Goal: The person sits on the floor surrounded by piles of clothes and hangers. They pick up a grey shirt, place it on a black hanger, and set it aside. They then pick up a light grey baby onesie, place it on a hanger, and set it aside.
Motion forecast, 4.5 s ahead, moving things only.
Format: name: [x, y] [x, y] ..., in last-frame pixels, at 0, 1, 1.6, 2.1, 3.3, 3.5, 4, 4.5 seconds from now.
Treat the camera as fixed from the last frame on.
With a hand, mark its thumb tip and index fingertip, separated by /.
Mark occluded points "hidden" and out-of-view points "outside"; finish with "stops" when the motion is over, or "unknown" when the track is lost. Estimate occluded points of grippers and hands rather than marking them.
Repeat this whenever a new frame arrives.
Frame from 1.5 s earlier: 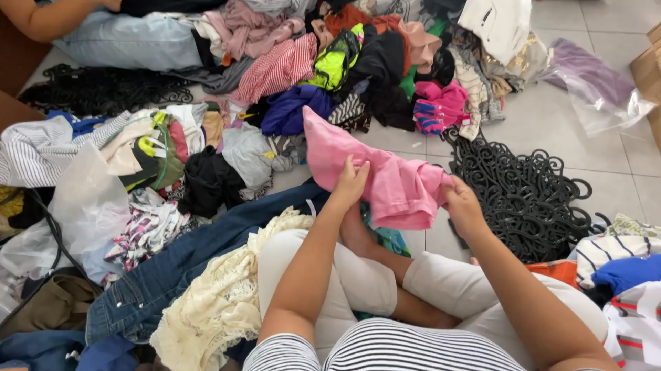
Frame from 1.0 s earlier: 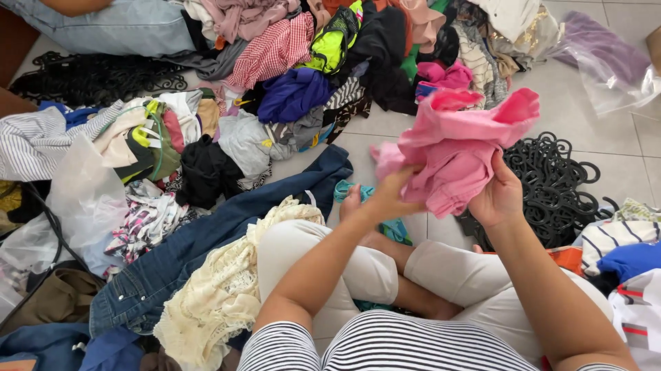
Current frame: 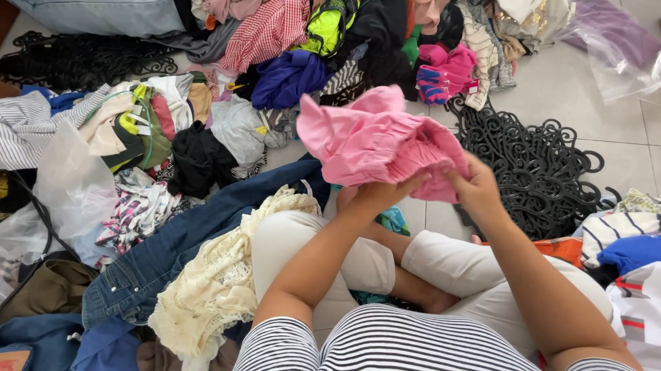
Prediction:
pink shorts: [380, 144] [221, 157] [233, 154] stops
grey shirt with white stripes: [294, 115] [294, 115] [308, 109] [458, 155] [379, 191] [405, 213] [427, 206] [446, 156]
left hand: [423, 179]/[412, 148] [272, 116]/[273, 130] [319, 119]/[317, 118] [518, 238]/[540, 233] [273, 121]/[307, 145] [302, 178]/[341, 213] [495, 308]/[499, 305] [450, 208]/[436, 171]
right hand: [447, 169]/[446, 163] [417, 219]/[410, 191] [419, 220]/[413, 196] [444, 187]/[449, 150] [410, 276]/[390, 256] [438, 161]/[429, 159] [429, 189]/[414, 177] [441, 191]/[469, 139]

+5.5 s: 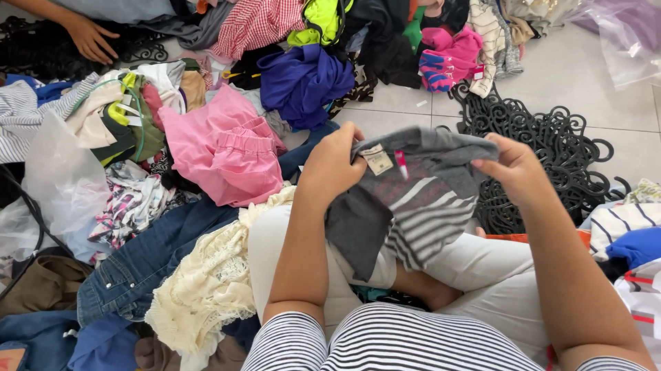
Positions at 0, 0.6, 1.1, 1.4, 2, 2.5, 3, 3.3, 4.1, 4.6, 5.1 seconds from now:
grey shirt with white stripes: [408, 196] [395, 199] [390, 211] [400, 192] [396, 174] [409, 182] [408, 186] [404, 178] [405, 175] [410, 182] [378, 190]
ornate black hanger: hidden hidden hidden hidden hidden hidden hidden [518, 153] [508, 104] [482, 135] [455, 158]
left hand: [360, 160]/[358, 144] [362, 149]/[372, 152] [410, 183]/[431, 178] [377, 148]/[381, 144] [372, 113]/[373, 108] [375, 138]/[371, 123] [393, 172]/[386, 154] [394, 123]/[387, 131] [376, 115]/[371, 125] [380, 117]/[380, 118] [447, 157]/[438, 142]
right hand: [476, 165]/[479, 159] [468, 174]/[463, 152] [430, 202]/[423, 194] [467, 162]/[475, 165] [434, 211]/[442, 208] [476, 181]/[515, 170] [487, 192]/[537, 156] [499, 170]/[509, 160] [510, 128]/[529, 114] [489, 155]/[500, 129] [443, 169]/[449, 158]

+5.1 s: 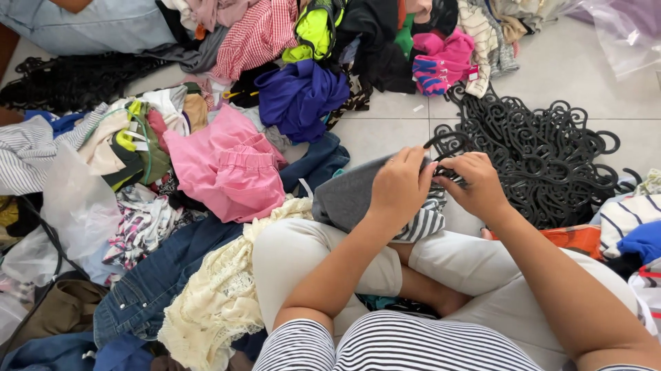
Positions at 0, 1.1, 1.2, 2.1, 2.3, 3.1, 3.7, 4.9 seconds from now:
grey shirt with white stripes: [372, 201] [403, 213] [409, 212] [403, 213] [401, 213] [388, 192] [389, 184] [403, 187]
ornate black hanger: [444, 165] [443, 160] [432, 151] [420, 156] [412, 155] [371, 136] [373, 127] [398, 148]
left hand: [435, 164]/[426, 151] [422, 177]/[416, 164] [417, 164]/[406, 154] [413, 158]/[406, 147] [409, 155]/[402, 144] [359, 145]/[353, 130] [361, 132]/[357, 129] [377, 153]/[371, 153]
right hand: [435, 176]/[439, 165] [439, 173]/[457, 156] [438, 180]/[450, 166] [400, 229]/[401, 185] [403, 226]/[403, 184] [448, 189]/[453, 170] [456, 171]/[461, 141] [467, 163]/[492, 113]

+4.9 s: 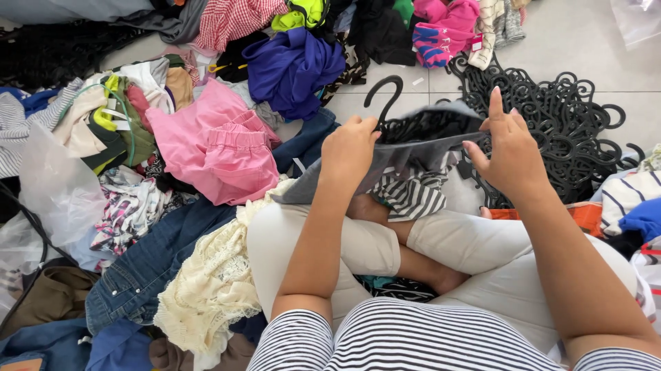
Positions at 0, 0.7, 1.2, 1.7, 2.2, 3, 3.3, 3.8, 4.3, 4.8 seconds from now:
grey shirt with white stripes: [403, 170] [404, 169] [403, 173] [407, 158] [408, 165] [404, 158] stops
ornate black hanger: [398, 129] [412, 132] [422, 137] [436, 113] [429, 123] [433, 111] [446, 105] stops
left hand: [375, 134]/[369, 134] [395, 126]/[396, 118] [401, 130]/[404, 125] [364, 122]/[347, 91] [383, 126]/[370, 118] [369, 127]/[348, 110] [349, 112]/[334, 103] [352, 108]/[340, 102] [355, 112]/[343, 102] [341, 107]/[335, 107]
right hand: [470, 144]/[498, 90] [464, 132]/[496, 84] [455, 141]/[458, 130] [487, 128]/[489, 116] [470, 148]/[484, 111] [485, 135]/[502, 88] [492, 134]/[512, 85] [488, 136]/[509, 86] stops

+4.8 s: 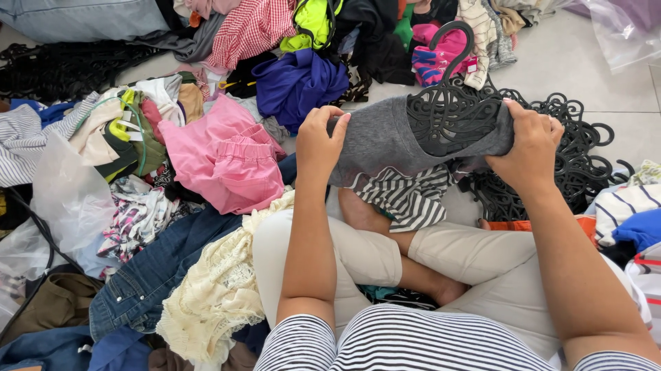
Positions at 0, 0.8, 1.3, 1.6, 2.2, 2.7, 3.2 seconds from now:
grey shirt with white stripes: [406, 165] [405, 167] [404, 166] [404, 169] [404, 181] [403, 181] [399, 184]
ornate black hanger: [444, 116] [441, 118] [439, 119] [437, 121] [421, 141] [419, 139] [415, 140]
left hand: [346, 117]/[341, 116] [350, 120]/[341, 119] [349, 124]/[337, 120] [351, 128]/[335, 125] [385, 136]/[363, 141] [383, 134]/[365, 131] [382, 139]/[364, 133]
right hand: [489, 148]/[507, 100] [490, 151]/[505, 100] [490, 152]/[503, 102] [488, 152]/[501, 103] [475, 163]/[478, 117] [464, 167]/[475, 112] [465, 169]/[475, 127]

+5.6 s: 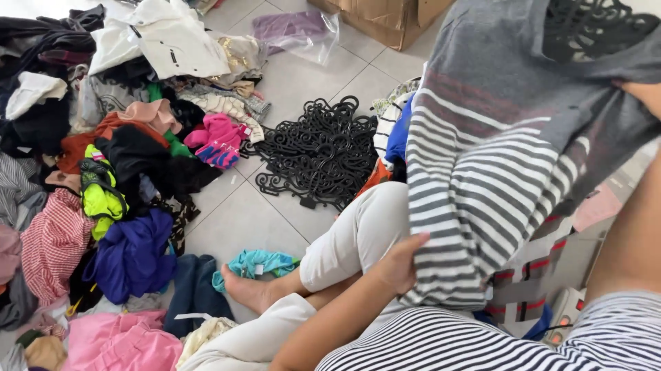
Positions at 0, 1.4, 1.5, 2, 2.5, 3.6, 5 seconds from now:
grey shirt with white stripes: [506, 155] [429, 200] stops
light grey baby onesie: [143, 303] [143, 303] [143, 303] [143, 303] [143, 303] [116, 299] [317, 228]
left hand: [420, 238]/[439, 233] [283, 249]/[297, 244] [246, 246]/[269, 240] [184, 249]/[192, 249] [139, 283]/[156, 284] [109, 314]/[130, 313] [323, 304]/[328, 297]

